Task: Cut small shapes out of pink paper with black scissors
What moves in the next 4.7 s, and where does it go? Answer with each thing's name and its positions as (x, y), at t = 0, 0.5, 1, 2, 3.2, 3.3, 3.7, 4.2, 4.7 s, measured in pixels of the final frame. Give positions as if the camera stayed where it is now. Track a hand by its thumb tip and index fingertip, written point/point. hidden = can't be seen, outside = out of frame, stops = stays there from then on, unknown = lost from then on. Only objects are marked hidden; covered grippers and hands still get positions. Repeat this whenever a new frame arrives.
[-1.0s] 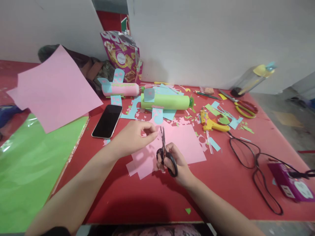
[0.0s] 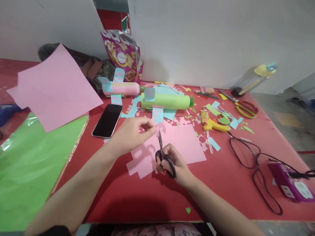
left hand: (156, 128)/(154, 134) (160, 128)/(155, 135) (160, 133)/(156, 139) (155, 127)/(153, 133) (154, 127)/(152, 133) (156, 128)/(154, 134) (153, 125)/(152, 129) (159, 130)/(156, 135) (160, 133)/(158, 139)
right hand: (163, 161)/(167, 157) (163, 160)/(168, 157) (164, 160)/(166, 156) (164, 157)/(166, 154) (161, 157)/(166, 155) (161, 157)/(167, 155) (163, 158)/(167, 155) (165, 155)/(169, 152) (166, 157)/(169, 153)

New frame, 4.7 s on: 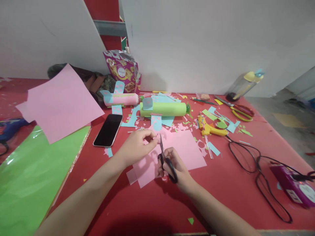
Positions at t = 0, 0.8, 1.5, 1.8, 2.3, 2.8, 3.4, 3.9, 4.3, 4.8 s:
black-handled scissors: (163, 157) (164, 157) (166, 156) (166, 156) (165, 156) (165, 155) (168, 154) (178, 150) (177, 150) (170, 152)
small pink paper piece: (158, 137) (160, 139) (163, 141) (162, 141) (161, 142) (162, 141) (161, 144) (165, 157) (165, 156) (160, 139)
left hand: (157, 139)/(156, 145) (159, 141)/(157, 147) (162, 143)/(162, 153) (162, 142)/(161, 152) (161, 143)/(159, 152) (161, 144)/(160, 153) (161, 144)/(161, 153) (163, 160)/(156, 168) (164, 156)/(160, 163) (160, 140)/(157, 147)
right hand: (164, 163)/(167, 159) (164, 162)/(167, 159) (166, 161)/(168, 158) (166, 162)/(168, 158) (165, 163)/(168, 159) (164, 162)/(168, 159) (168, 160)/(170, 156) (165, 158)/(177, 151) (165, 158)/(176, 152) (167, 159)/(171, 154)

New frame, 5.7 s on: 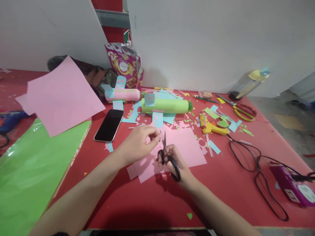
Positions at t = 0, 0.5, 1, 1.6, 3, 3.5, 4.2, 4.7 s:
black-handled scissors: (165, 154) (165, 154) (164, 154) (164, 155) (167, 153) (168, 153) (168, 153) (180, 147)
small pink paper piece: (161, 136) (161, 135) (160, 135) (159, 134) (164, 140) (166, 140) (166, 140) (166, 153)
left hand: (160, 137)/(159, 143) (159, 136)/(157, 144) (159, 136)/(157, 143) (158, 135)/(157, 142) (164, 142)/(162, 148) (165, 141)/(163, 150) (166, 140)/(164, 149) (163, 153)/(161, 161)
right hand: (168, 163)/(167, 156) (167, 161)/(167, 157) (165, 161)/(167, 157) (165, 162)/(169, 157) (170, 162)/(168, 156) (169, 161)/(170, 156) (167, 160)/(171, 154) (171, 154)/(178, 148)

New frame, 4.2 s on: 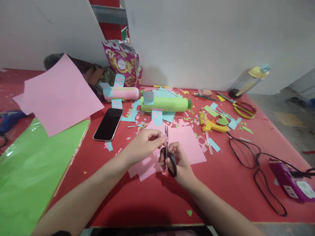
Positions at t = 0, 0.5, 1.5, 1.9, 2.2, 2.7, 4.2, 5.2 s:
black-handled scissors: (167, 151) (179, 145) (177, 145) (165, 153) (165, 153) (165, 153) (164, 153) (168, 151)
small pink paper piece: (166, 138) (166, 151) (163, 137) (157, 131) (159, 133) (159, 135) (158, 135) (165, 139)
left hand: (165, 138)/(163, 147) (163, 152)/(160, 159) (163, 138)/(160, 145) (157, 131)/(154, 138) (158, 135)/(157, 141) (159, 136)/(158, 142) (157, 137)/(155, 143) (165, 139)/(163, 147)
right hand: (167, 158)/(171, 152) (170, 152)/(178, 146) (168, 152)/(176, 147) (168, 161)/(167, 154) (167, 162)/(166, 154) (168, 161)/(167, 155) (165, 161)/(167, 155) (172, 159)/(168, 154)

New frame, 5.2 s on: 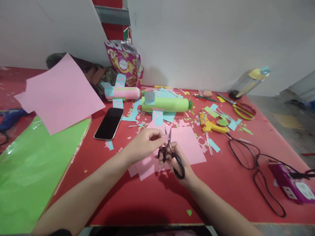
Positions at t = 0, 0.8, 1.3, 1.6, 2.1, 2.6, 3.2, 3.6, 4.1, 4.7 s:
black-handled scissors: (169, 150) (168, 151) (169, 149) (179, 144) (178, 145) (181, 143) (165, 153) stops
small pink paper piece: (166, 138) (166, 138) (165, 140) (166, 152) (165, 151) (167, 145) (158, 133) (158, 134) stops
left hand: (166, 139)/(164, 146) (166, 139)/(163, 147) (164, 139)/(163, 146) (163, 152)/(161, 159) (162, 149)/(161, 155) (167, 145)/(164, 151) (157, 134)/(155, 139) (157, 136)/(156, 140) (156, 137)/(155, 142) (155, 137)/(153, 142)
right hand: (173, 159)/(169, 154) (169, 158)/(170, 153) (169, 154)/(173, 151) (169, 152)/(178, 147) (166, 153)/(178, 147) (169, 149)/(180, 145) (166, 164)/(167, 154) (167, 164)/(166, 155) (166, 162)/(166, 156) (164, 164)/(167, 157)

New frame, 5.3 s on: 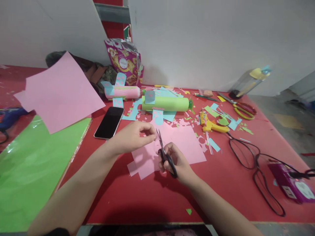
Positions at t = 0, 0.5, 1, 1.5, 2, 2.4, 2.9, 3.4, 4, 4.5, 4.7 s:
black-handled scissors: (163, 152) (165, 151) (166, 150) (169, 148) (169, 148) (169, 148) (179, 143) (178, 144) (173, 145) (164, 151) (164, 152)
small pink paper piece: (157, 134) (161, 137) (164, 137) (167, 137) (167, 137) (167, 137) (166, 147) (165, 151) (161, 135) (158, 132) (158, 134)
left hand: (157, 136)/(154, 141) (160, 138)/(158, 143) (163, 138)/(161, 142) (165, 139)/(164, 144) (166, 138)/(164, 144) (167, 137)/(165, 144) (164, 146)/(163, 152) (161, 150)/(161, 155) (160, 135)/(157, 140) (157, 133)/(155, 138) (157, 135)/(155, 141)
right hand: (165, 163)/(167, 155) (169, 161)/(167, 155) (172, 160)/(169, 154) (175, 158)/(170, 153) (171, 157)/(170, 153) (169, 157)/(172, 151) (172, 151)/(178, 147) (166, 152)/(179, 147) (168, 151)/(173, 148) (166, 160)/(167, 154) (167, 162)/(167, 155)

